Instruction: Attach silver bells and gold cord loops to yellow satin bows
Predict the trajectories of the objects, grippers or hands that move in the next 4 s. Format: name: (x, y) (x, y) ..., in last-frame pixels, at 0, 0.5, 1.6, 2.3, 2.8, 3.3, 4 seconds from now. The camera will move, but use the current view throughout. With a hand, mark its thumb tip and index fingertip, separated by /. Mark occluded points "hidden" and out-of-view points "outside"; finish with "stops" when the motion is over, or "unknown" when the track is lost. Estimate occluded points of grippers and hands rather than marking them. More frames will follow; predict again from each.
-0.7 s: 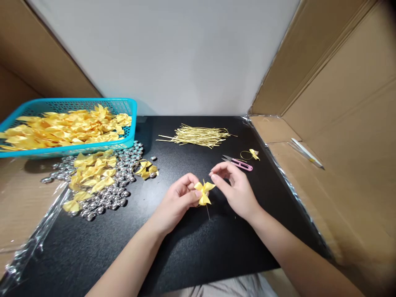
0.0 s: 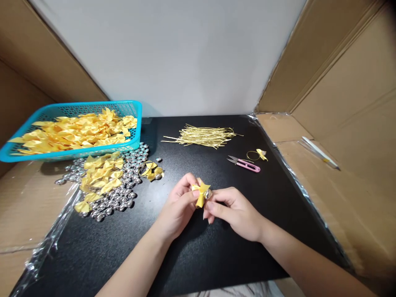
yellow satin bow with silver bell and gold cord: (202, 194) (209, 184) (202, 184) (201, 186) (195, 182) (201, 184) (198, 184)
left hand: (202, 190)/(194, 192) (203, 192)/(196, 191) (206, 188)/(210, 190) (209, 188)/(209, 186) (202, 183)/(203, 181) (211, 191)/(209, 184) (209, 187)/(207, 186)
right hand: (202, 205)/(208, 224) (210, 194)/(219, 212) (216, 187)/(210, 191) (215, 188)/(213, 191) (231, 179)/(231, 184) (233, 173)/(232, 179) (224, 186)/(220, 191)

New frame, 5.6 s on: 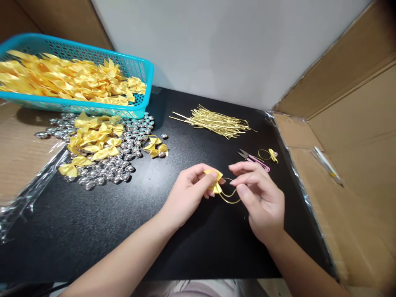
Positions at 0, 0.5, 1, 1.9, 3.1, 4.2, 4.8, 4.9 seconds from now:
yellow satin bow with silver bell and gold cord: (215, 181) (216, 181) (221, 186) (220, 187) (222, 185) (224, 187) (219, 186) (218, 186)
left hand: (220, 173)/(221, 180) (221, 175)/(219, 181) (229, 183)/(230, 187) (225, 186)/(232, 185) (223, 182)/(228, 182) (230, 188)/(232, 179) (225, 188)/(229, 179) (224, 187)/(227, 179)
right hand: (237, 185)/(231, 189) (228, 187)/(222, 192) (231, 181)/(224, 184) (232, 189)/(227, 191) (232, 198)/(226, 203) (248, 183)/(248, 180) (230, 200)/(227, 206) (228, 201)/(223, 206)

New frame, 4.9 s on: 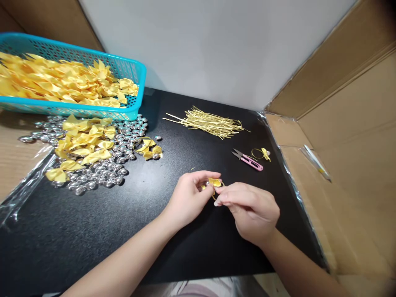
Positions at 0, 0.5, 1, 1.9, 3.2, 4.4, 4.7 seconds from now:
yellow satin bow with silver bell and gold cord: (213, 186) (219, 185) (221, 186) (223, 187) (219, 185) (213, 173) (216, 173)
left hand: (218, 186)/(222, 179) (226, 186)/(227, 182) (224, 181)/(218, 180) (222, 181)/(215, 182) (215, 177)/(208, 182) (212, 171)/(203, 167) (215, 177)/(207, 168)
right hand: (222, 200)/(217, 205) (244, 179)/(243, 178) (236, 204)/(230, 206) (256, 155)/(251, 158) (242, 186)/(251, 181) (212, 187)/(210, 191) (217, 182)/(220, 184)

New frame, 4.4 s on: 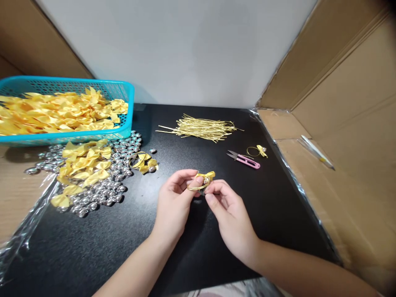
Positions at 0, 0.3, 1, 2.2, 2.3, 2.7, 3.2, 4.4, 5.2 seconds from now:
yellow satin bow with silver bell and gold cord: (206, 179) (209, 179) (215, 180) (215, 182) (214, 183) (206, 181) (204, 182) (209, 179) (210, 182)
left hand: (205, 178)/(197, 175) (208, 183)/(201, 175) (214, 185)/(214, 181) (212, 182)/(213, 188) (211, 182)/(212, 188) (204, 175)/(203, 187) (202, 174)/(201, 185) (208, 184)/(209, 178) (211, 182)/(213, 182)
right hand: (206, 194)/(205, 198) (210, 188)/(215, 190) (214, 182)/(223, 185) (211, 184)/(226, 191) (209, 185)/(225, 191) (217, 182)/(219, 179) (201, 198)/(202, 201) (212, 185)/(212, 194) (208, 186)/(210, 199)

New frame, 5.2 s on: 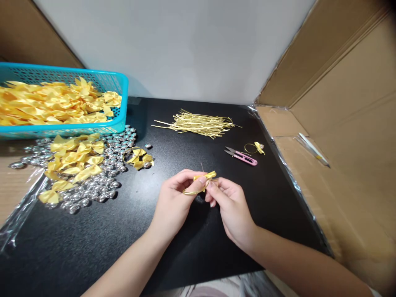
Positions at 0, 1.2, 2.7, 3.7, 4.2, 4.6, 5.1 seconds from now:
yellow satin bow with silver bell and gold cord: (206, 178) (201, 178) (198, 184) (202, 185) (204, 187) (203, 179) (203, 180)
left hand: (207, 178)/(209, 179) (202, 180)/(203, 181) (201, 183)/(203, 186) (204, 181)/(203, 189) (208, 191)/(204, 191) (205, 178)/(206, 179) (210, 182)/(208, 179)
right hand: (204, 182)/(206, 195) (214, 182)/(210, 191) (205, 185)/(206, 190) (212, 177)/(211, 183) stops

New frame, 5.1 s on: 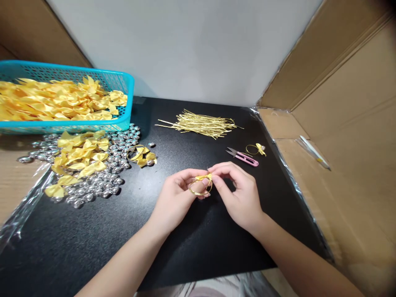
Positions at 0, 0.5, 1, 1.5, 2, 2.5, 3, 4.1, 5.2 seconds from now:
left hand: (212, 180)/(210, 177) (209, 179)/(209, 180) (210, 182)/(209, 186) (209, 186)/(208, 192) (206, 188)/(205, 181) (211, 192)/(206, 185) (212, 188)/(210, 185) (213, 183)/(208, 186) (213, 186)/(211, 178)

